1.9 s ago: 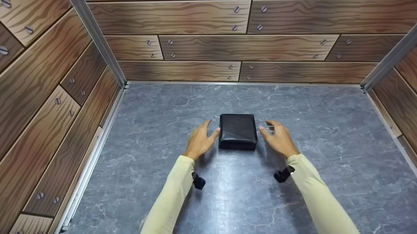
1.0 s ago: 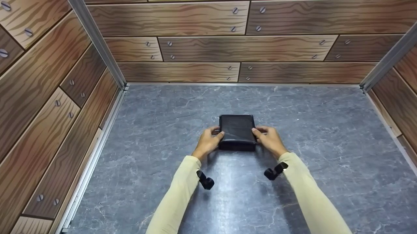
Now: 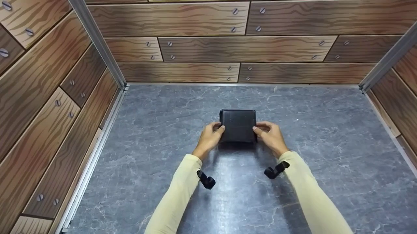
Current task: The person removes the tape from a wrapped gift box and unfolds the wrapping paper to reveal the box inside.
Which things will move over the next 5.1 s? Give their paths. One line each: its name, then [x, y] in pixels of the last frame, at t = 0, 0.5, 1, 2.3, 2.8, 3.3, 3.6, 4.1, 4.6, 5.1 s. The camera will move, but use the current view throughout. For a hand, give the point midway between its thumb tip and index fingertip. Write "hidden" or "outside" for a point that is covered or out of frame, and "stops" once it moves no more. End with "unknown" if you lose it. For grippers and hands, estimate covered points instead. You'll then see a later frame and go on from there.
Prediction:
blue gift box wrapped in black paper: [238, 126] [238, 124] [238, 122] [237, 127] [236, 130] [236, 133] stops
black wrapping paper: [238, 126] [238, 124] [238, 122] [237, 127] [236, 130] [236, 133] stops
clear tape strip: hidden hidden hidden hidden [250, 123] [251, 127] [251, 130] stops
clear tape strip: hidden hidden hidden [237, 122] [237, 130] [238, 137] [239, 140] stops
left hand: [229, 127] [228, 124] [227, 123] [223, 125] [226, 128] [227, 134] [228, 138] [228, 138] [226, 131] [241, 136]
right hand: [259, 129] [259, 126] [261, 127] [261, 127] [258, 130] [258, 135] [258, 138] [258, 140] [263, 133] [254, 131]

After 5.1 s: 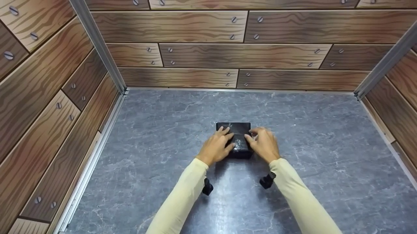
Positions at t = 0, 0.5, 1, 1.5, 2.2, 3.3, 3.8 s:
right hand: [252, 136] [252, 136] [252, 137] [252, 137] [256, 137] [260, 138] [261, 138]

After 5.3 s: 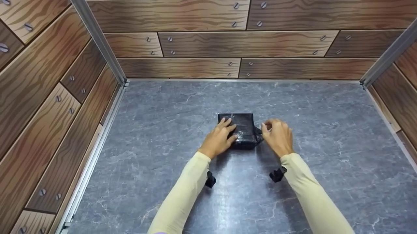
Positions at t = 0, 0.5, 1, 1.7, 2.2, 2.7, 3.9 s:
clear tape strip: [263, 125] hidden hidden [247, 113] [241, 111] [236, 110] [234, 110]
clear tape strip: [240, 136] [241, 135] [244, 133] [249, 127] [249, 126] [247, 126] [245, 124]
right hand: [267, 128] [254, 139] [256, 137] [252, 135] [252, 133] [253, 133] [249, 126]

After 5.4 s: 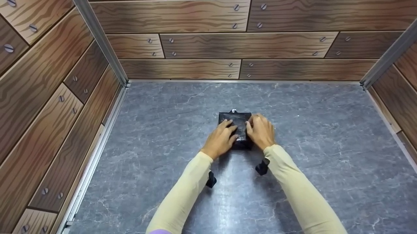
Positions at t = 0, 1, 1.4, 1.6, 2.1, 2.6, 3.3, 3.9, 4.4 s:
clear tape strip: [248, 124] [253, 125] [255, 125] [255, 125] [257, 125] [261, 125] [266, 123] [261, 125] [255, 124]
right hand: [253, 126] [262, 127] [264, 127] [265, 127] [266, 128] [268, 127] [273, 126] [267, 127] [261, 127]

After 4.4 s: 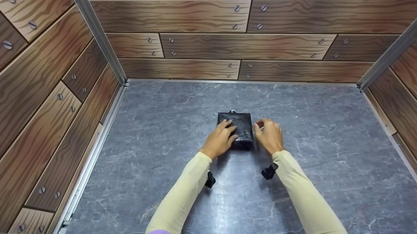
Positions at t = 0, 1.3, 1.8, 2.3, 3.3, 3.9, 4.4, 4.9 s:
clear tape strip: [233, 111] [233, 111] [233, 111] [228, 111] [207, 127] [206, 131] stops
clear tape strip: [238, 139] [238, 139] [238, 139] hidden hidden [252, 128] [252, 126] [251, 124]
right hand: [259, 127] [257, 126] [261, 124] [258, 130] [249, 135] [252, 135] [253, 125] [253, 125]

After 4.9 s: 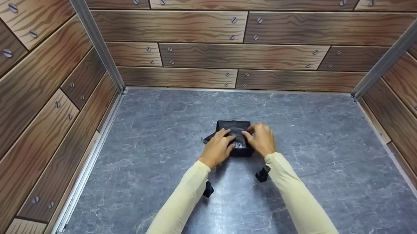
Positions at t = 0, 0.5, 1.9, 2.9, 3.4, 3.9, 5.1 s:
black wrapping paper: [235, 138] [235, 138] [236, 139] [234, 138] [235, 139] [235, 145] [236, 166]
clear tape strip: [248, 133] [251, 131] [257, 131] hidden hidden hidden hidden
left hand: [240, 142] [240, 142] [240, 143] [220, 146] [219, 146] [218, 147] [215, 169]
right hand: [250, 133] [256, 134] [262, 133] [260, 143] [262, 143] [264, 143] [263, 167]

